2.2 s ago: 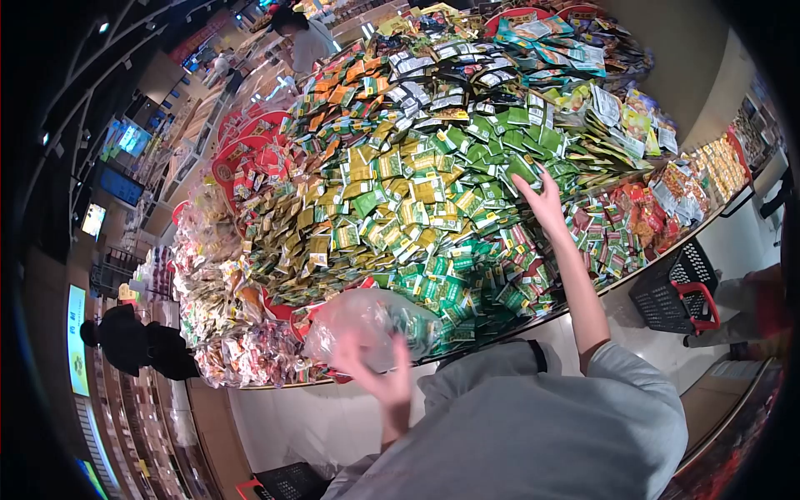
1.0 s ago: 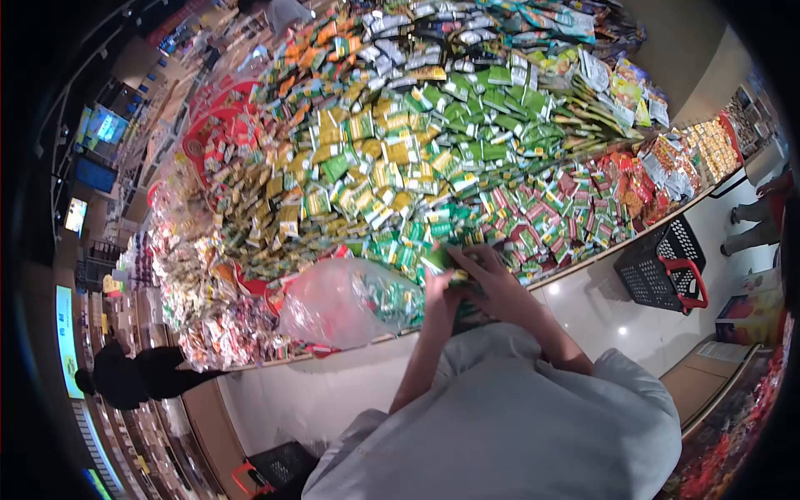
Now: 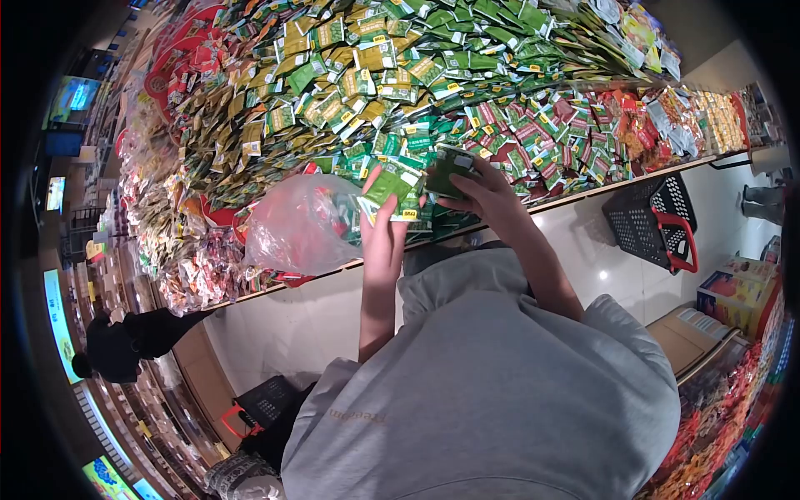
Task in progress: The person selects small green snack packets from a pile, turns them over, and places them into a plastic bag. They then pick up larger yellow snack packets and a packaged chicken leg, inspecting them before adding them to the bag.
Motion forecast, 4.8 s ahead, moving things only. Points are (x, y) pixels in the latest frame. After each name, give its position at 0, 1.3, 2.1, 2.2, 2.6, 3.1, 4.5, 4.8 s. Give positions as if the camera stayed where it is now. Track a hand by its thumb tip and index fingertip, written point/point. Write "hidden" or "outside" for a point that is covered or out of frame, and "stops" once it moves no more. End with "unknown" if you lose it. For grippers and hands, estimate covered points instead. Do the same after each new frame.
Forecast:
clear plastic bag: (306, 225) (306, 225) (306, 225) (306, 225) (306, 225) (306, 225) (296, 198) (295, 197)
bunch of small green snack packets: (419, 182) (438, 211) (423, 205) (421, 207) (417, 216) (406, 236) (253, 217) (259, 214)
left hand: (396, 197)/(382, 167) (437, 226)/(408, 181) (367, 204)/(389, 180) (368, 207)/(384, 184) (387, 217)/(376, 192) (412, 262)/(362, 219) (230, 242)/(223, 224) (285, 281)/(289, 274)
right hand: (457, 174)/(447, 158) (440, 198)/(435, 186) (435, 201)/(435, 191) (435, 201)/(433, 192) (427, 202)/(422, 197) (401, 226)/(396, 209) (300, 192)/(293, 159) (330, 167)/(317, 150)

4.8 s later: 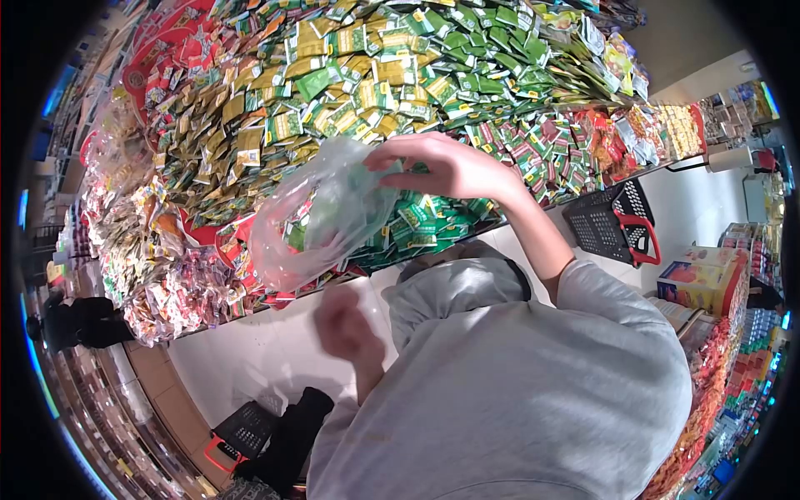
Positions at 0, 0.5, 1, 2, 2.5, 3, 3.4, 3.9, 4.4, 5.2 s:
bunch of small green snack packets: hidden (527, 47) (525, 45) (483, 154) (466, 169) (467, 166) (482, 165) (491, 173) (501, 171) (496, 186)
left hand: (351, 305)/(350, 297) (484, 219)/(487, 210) (508, 208)/(509, 200) (484, 171)/(459, 140) (452, 174)/(439, 152) (452, 178)/(431, 150) (470, 178)/(447, 152) (486, 177)/(473, 157) (500, 183)/(488, 160) (484, 175)/(488, 158)
right hand: (389, 182)/(373, 163) (507, 74)/(528, 32) (522, 62)/(528, 29) (500, 162)/(483, 150) (484, 156)/(476, 139) (501, 148)/(493, 142) (522, 154)/(512, 140) (514, 180)/(508, 161) (524, 172)/(520, 160) (510, 202)/(504, 169)

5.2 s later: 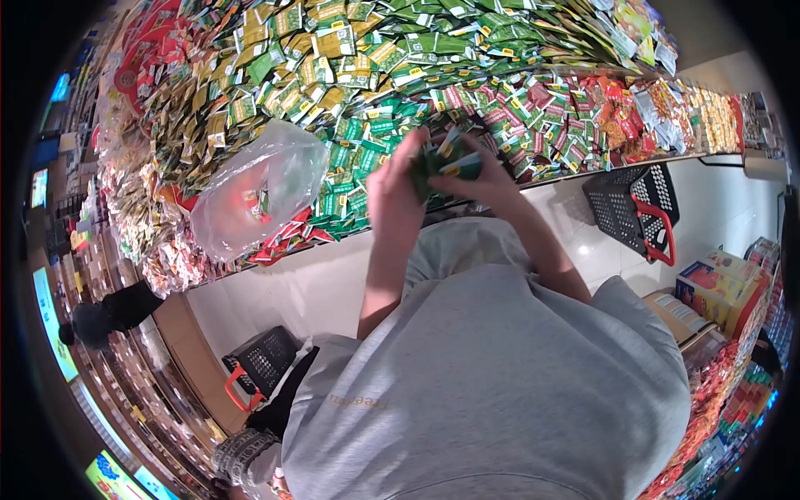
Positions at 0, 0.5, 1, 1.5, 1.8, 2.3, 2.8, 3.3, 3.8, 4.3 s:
clear plastic bag: (260, 191) (260, 191) (260, 191) (246, 207) (238, 195) (259, 198) stops
bunch of small green snack packets: (445, 160) (451, 178) (400, 152) (254, 198) (252, 184) (263, 197) (263, 197) (263, 197) hidden hidden
bunch of small green snack packets: hidden hidden hidden hidden hidden (485, 23) outside (502, 84) (500, 111) (477, 123)
left hand: (395, 154)/(417, 131) (438, 182)/(420, 158) (283, 243)/(304, 231) (253, 243)/(270, 241) (253, 234)/(269, 229) (368, 230)/(376, 228) (410, 208)/(418, 205) (457, 139)/(466, 122) (453, 133)/(461, 135) (411, 150)/(425, 138)
right hand: (437, 183)/(443, 143) (436, 201)/(432, 167) (371, 200)/(348, 146) (241, 231)/(233, 205) (252, 227)/(240, 203) (462, 41)/(490, 5) outside (514, 91)/(503, 78) (542, 112)/(529, 104) (531, 122)/(517, 108)

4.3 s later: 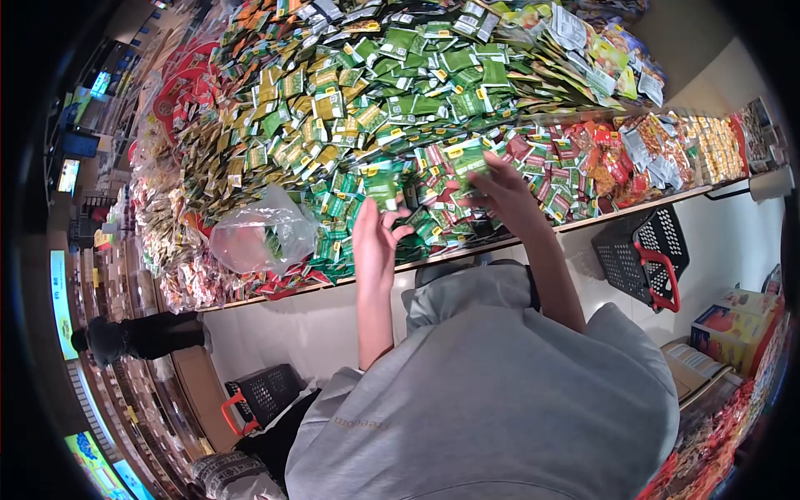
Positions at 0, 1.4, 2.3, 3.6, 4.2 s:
bunch of small green snack packets: (426, 176) (415, 205) (252, 241) stops
bunch of small green snack packets: hidden hidden hidden (507, 83) (478, 76)
left hand: (370, 201)/(385, 191) (400, 235)/(394, 220) (235, 266)/(223, 267) (364, 245)/(370, 231) (373, 236)/(380, 230)
right hand: (476, 171)/(466, 160) (419, 212)/(417, 193) (262, 242)/(249, 226) (492, 83)/(520, 81) (461, 76)/(490, 78)

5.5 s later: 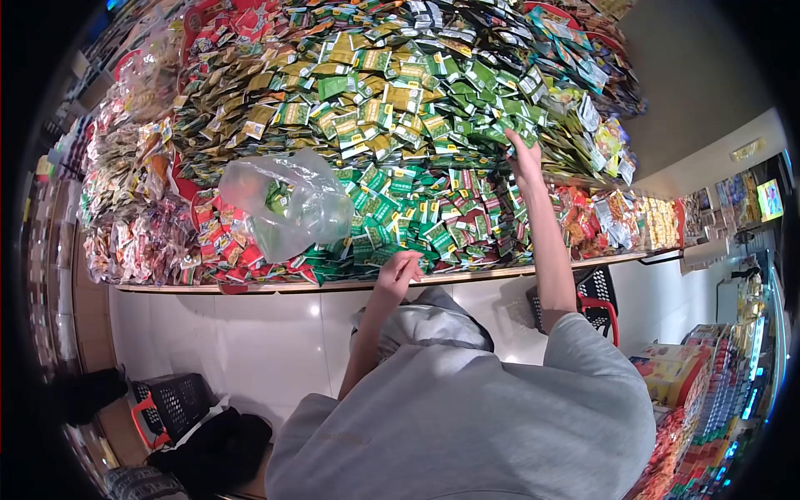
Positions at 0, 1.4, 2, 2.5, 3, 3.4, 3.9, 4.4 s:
bunch of small green snack packets: (516, 136) (421, 220) (441, 216) (420, 216) (445, 223) (425, 223) (422, 214) (442, 218)
left hand: (415, 263)/(421, 255) (417, 217)/(400, 204) (388, 222)/(376, 212) (410, 222)/(397, 214) (407, 241)/(392, 215) (397, 221)/(396, 213) (406, 214)/(401, 198) (388, 212)/(401, 203)
right hand: (507, 132)/(518, 131) (428, 238)/(439, 201) (514, 187)/(450, 173) (419, 226)/(435, 191) (505, 201)/(452, 186) (454, 212)/(434, 196) (414, 222)/(429, 196) (477, 202)/(475, 192)

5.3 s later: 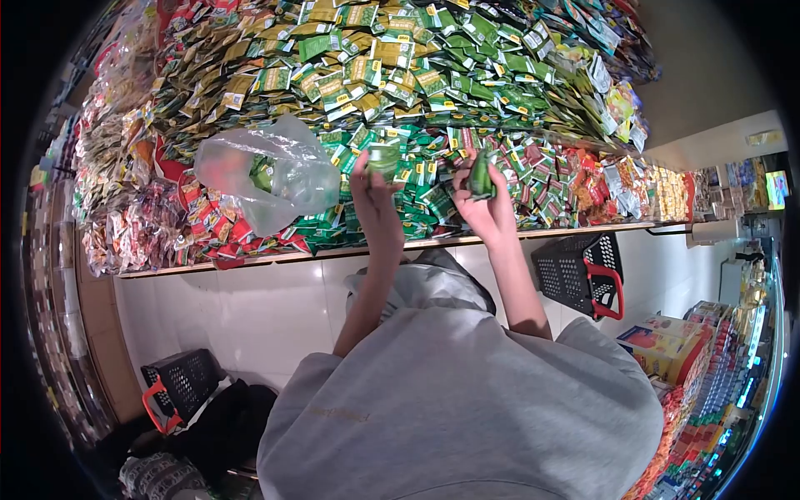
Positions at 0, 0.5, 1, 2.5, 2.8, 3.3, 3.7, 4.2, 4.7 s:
clear plastic bag: (268, 171) (268, 171) (268, 171) (254, 173) (254, 184) stops
bunch of small green snack packets: (435, 169) (462, 196) (423, 153) (259, 174) (264, 189) (264, 189) hidden hidden hidden
larger yellow snack packet with white label: (599, 75) (599, 75) (599, 75) (599, 75) (599, 75) (599, 75) (599, 75) (601, 73) (633, 79)
left hand: (377, 172)/(368, 155) (468, 225)/(466, 189) (336, 229)/(310, 208) (215, 207)/(197, 200) (285, 231)/(283, 215) (442, 205)/(447, 199) (543, 196)/(543, 190) (575, 192)/(570, 188) (594, 181)/(589, 178)
right hand: (493, 164)/(470, 150) (491, 199)/(444, 171) (394, 174)/(392, 129) (295, 106)/(289, 103) (325, 121)/(320, 91) (580, 148)/(576, 140) (615, 116)/(626, 103) (601, 94)/(612, 74) (631, 91)/(630, 84)

